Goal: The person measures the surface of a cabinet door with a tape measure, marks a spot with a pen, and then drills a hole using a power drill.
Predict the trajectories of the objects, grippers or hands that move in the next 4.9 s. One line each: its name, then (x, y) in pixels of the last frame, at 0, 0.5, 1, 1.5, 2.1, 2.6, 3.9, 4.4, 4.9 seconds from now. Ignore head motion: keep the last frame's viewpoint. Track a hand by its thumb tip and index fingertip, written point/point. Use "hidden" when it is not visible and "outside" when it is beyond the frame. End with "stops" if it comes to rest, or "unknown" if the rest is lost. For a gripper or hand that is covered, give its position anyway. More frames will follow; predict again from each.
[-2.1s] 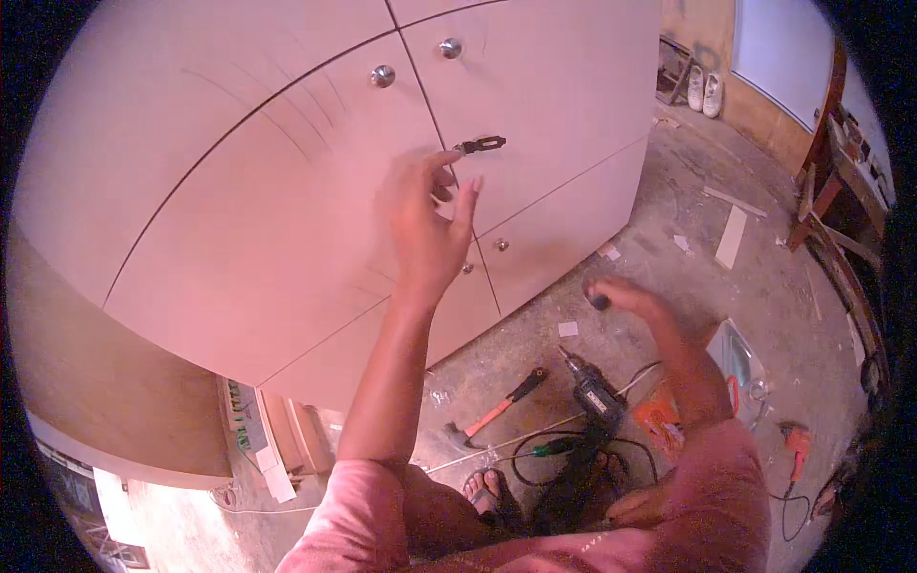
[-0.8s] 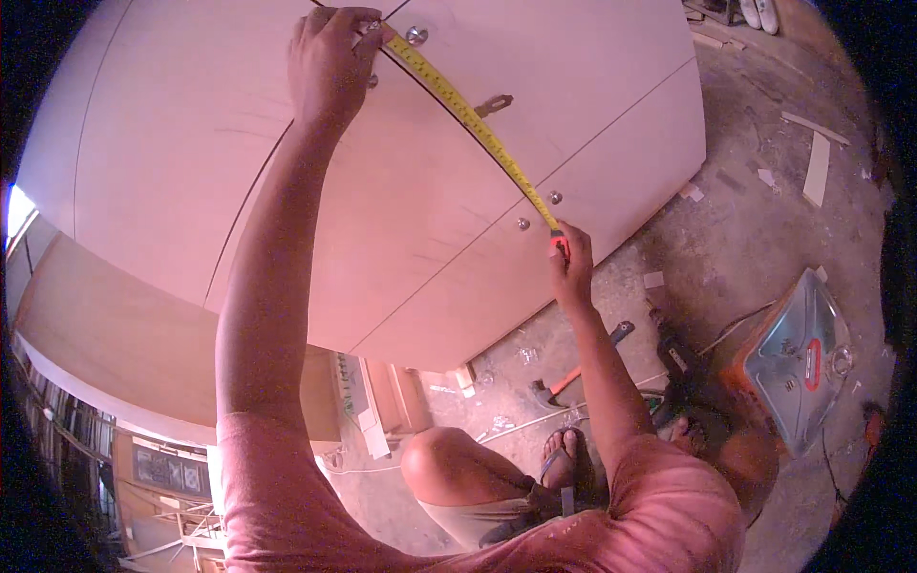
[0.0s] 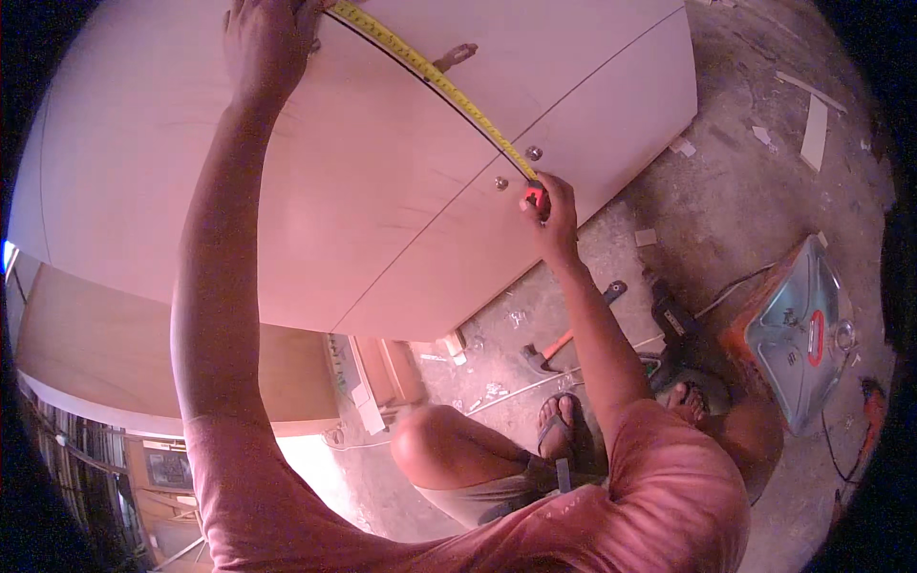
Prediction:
red and black tape measure: (537, 199) (538, 196) (540, 196) (541, 196) (646, 233) hidden hidden (720, 233) (720, 233)
left hand: outside outside outside outside (459, 213)/(437, 198) (619, 550)/(681, 483) (559, 445)/(587, 440) (623, 403)/(637, 378) (603, 430)/(616, 396)
right hand: (523, 201)/(540, 172) (524, 199)/(542, 172) (525, 198)/(543, 169) (527, 198)/(545, 171) (648, 222)/(674, 211) (701, 249)/(715, 232) (630, 386)/(655, 346) (672, 271)/(696, 251) (672, 313)/(702, 311)

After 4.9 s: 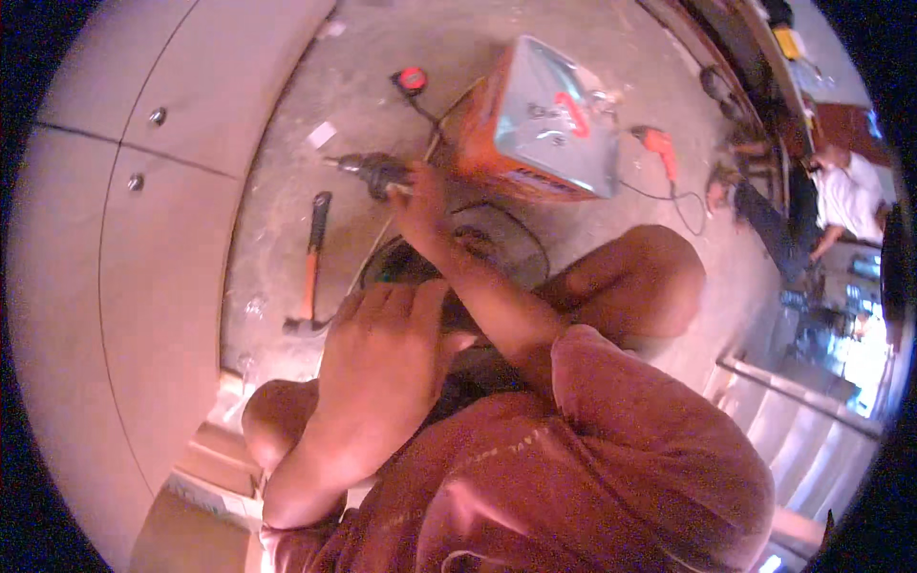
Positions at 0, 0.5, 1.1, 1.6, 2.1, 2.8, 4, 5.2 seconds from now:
black power drill: (383, 175) (383, 175) (383, 175) (383, 175) (383, 175) (404, 191) (384, 182) (380, 209)
small metal screw: hidden hidden hidden (202, 242) (208, 262) hidden hidden (106, 209)
left hand: (456, 339)/(436, 297) (472, 326)/(455, 286) (324, 199)/(300, 179) (188, 248)/(197, 244) (193, 268)/(200, 265) (221, 238)/(233, 224) (204, 232)/(215, 216) (90, 215)/(116, 198)
right hand: (400, 182)/(429, 160) (559, 128)/(562, 125) (323, 181)/(332, 165) (216, 248)/(211, 233) (218, 267)/(215, 249) (412, 213)/(441, 180) (398, 209)/(393, 211) (431, 304)/(396, 244)

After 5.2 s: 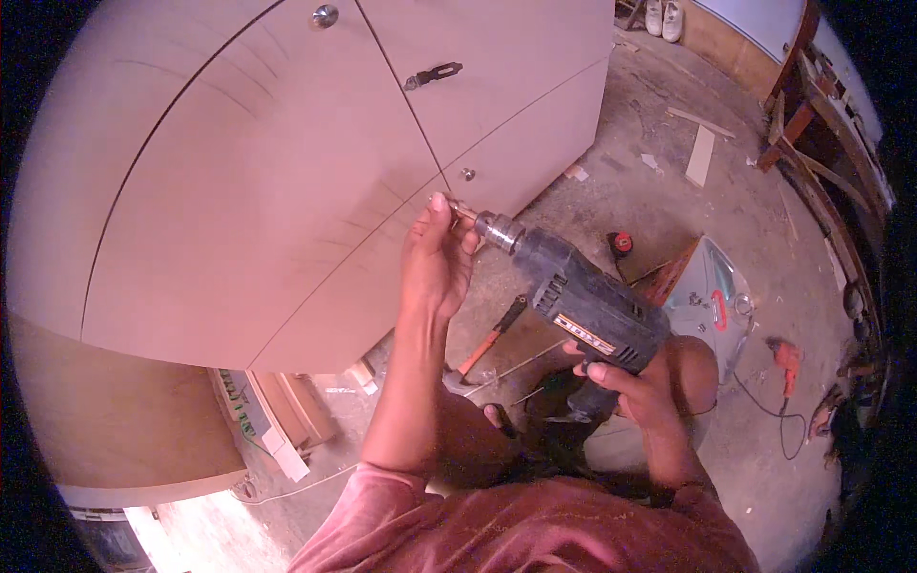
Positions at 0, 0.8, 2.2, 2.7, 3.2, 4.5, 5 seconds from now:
black power drill: (592, 304) (549, 201) (556, 190) (560, 187) (564, 185) (574, 219) (549, 204)
small metal screw: (446, 201) (426, 91) (422, 91) stops
left hand: (434, 194)/(454, 201) (417, 95)/(432, 81) (414, 97)/(422, 79) (415, 96)/(423, 79) (417, 97)/(421, 80) (425, 102)/(434, 77) (421, 99)/(432, 76)
right hand: (591, 367)/(589, 327) (554, 280)/(585, 227) (572, 265)/(579, 222) (565, 263)/(574, 222) (566, 262)/(571, 222) (552, 277)/(559, 251) (538, 277)/(548, 246)

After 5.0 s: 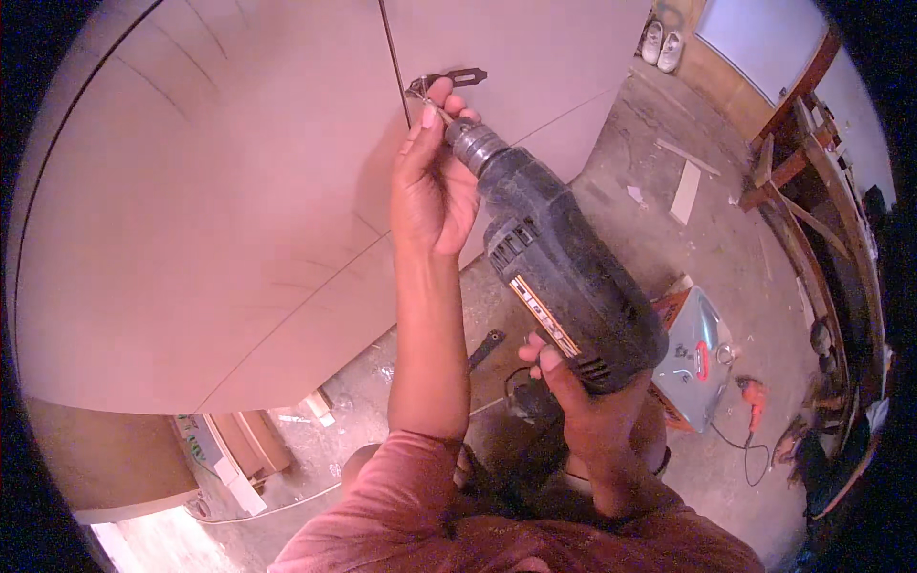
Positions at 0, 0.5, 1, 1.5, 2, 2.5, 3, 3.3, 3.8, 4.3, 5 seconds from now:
left hand: (425, 113)/(442, 84) (425, 114)/(443, 87) (425, 114)/(441, 86) (422, 120)/(452, 88) (467, 78)/(484, 96) (478, 70)/(496, 86) (473, 71)/(492, 85) stops
right hand: (546, 355)/(559, 318) (562, 345)/(574, 321) (556, 353)/(575, 325) (557, 346)/(567, 321) (543, 359)/(571, 320) (547, 361)/(571, 323) (541, 359)/(563, 327) (561, 353)/(566, 331) (558, 358)/(578, 323) (564, 349)/(577, 321) (565, 353)/(580, 324)

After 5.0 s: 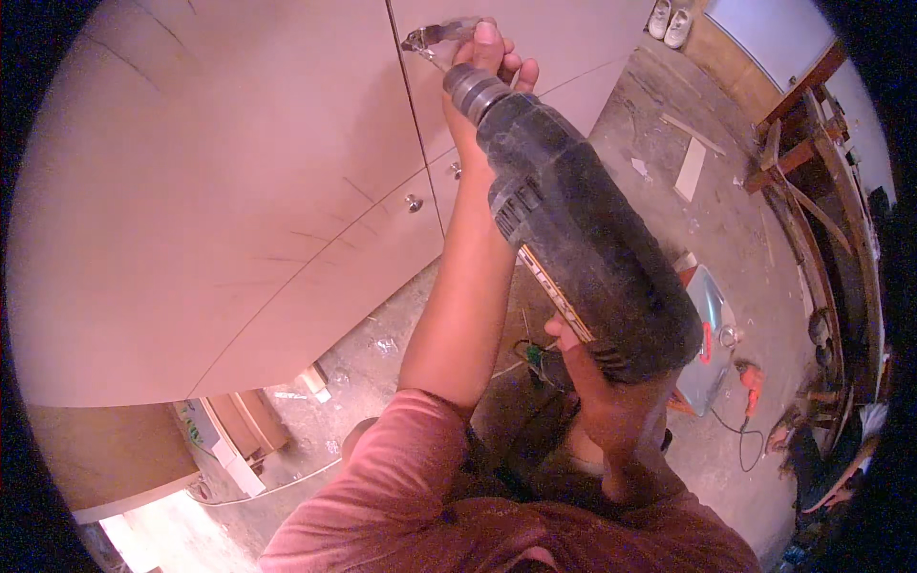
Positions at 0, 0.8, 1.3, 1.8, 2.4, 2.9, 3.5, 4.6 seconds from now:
black power drill: (590, 239) (588, 236) (588, 233) (583, 231) (575, 227) (569, 225) (671, 276) (554, 365)
left hand: (476, 21)/(499, 41) (477, 22)/(495, 43) (473, 20)/(492, 38) (475, 18)/(495, 40) (479, 20)/(490, 34) (480, 22)/(489, 34) (493, 38)/(500, 35) (616, 68)/(605, 47)
right hand: (574, 332)/(591, 300) (554, 345)/(590, 280) (559, 340)/(586, 276) (557, 331)/(597, 263) (553, 326)/(611, 256) (580, 317)/(625, 246) (632, 359)/(656, 302) (533, 247)/(529, 250)

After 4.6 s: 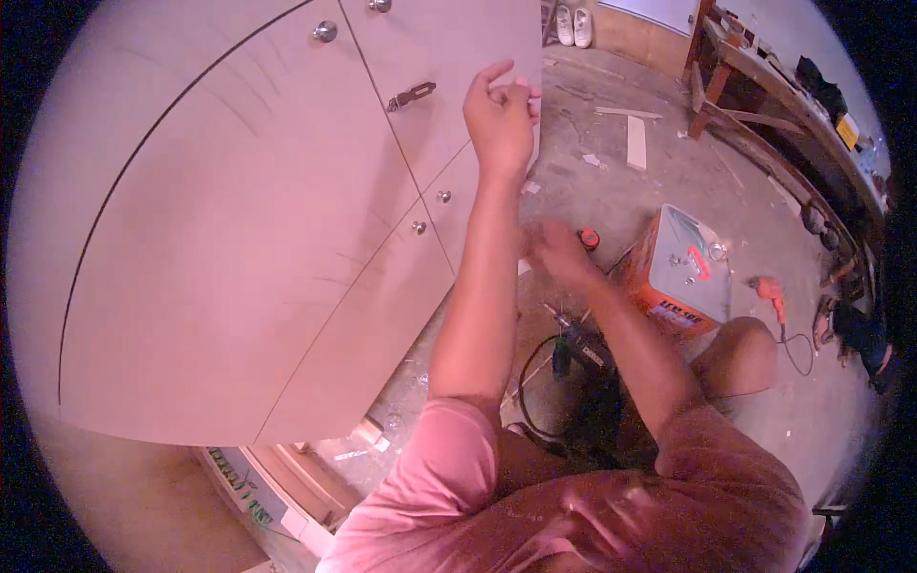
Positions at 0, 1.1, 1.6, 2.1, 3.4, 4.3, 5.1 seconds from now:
metal hasp latch: (413, 96) (390, 115) (342, 116) (332, 122) (378, 107) (369, 126) (377, 122)
left hand: (521, 79)/(511, 69) (396, 133)/(387, 115) (332, 127)/(321, 118) (318, 127)/(305, 120) (349, 156)/(340, 145) (350, 147)/(350, 147) (350, 143)/(349, 139)
right hand: (527, 242)/(526, 247) (435, 180)/(431, 154) (673, 235)/(674, 231) (676, 286)/(681, 276) (369, 148)/(359, 139) (383, 128)/(380, 107) (386, 132)/(383, 111)

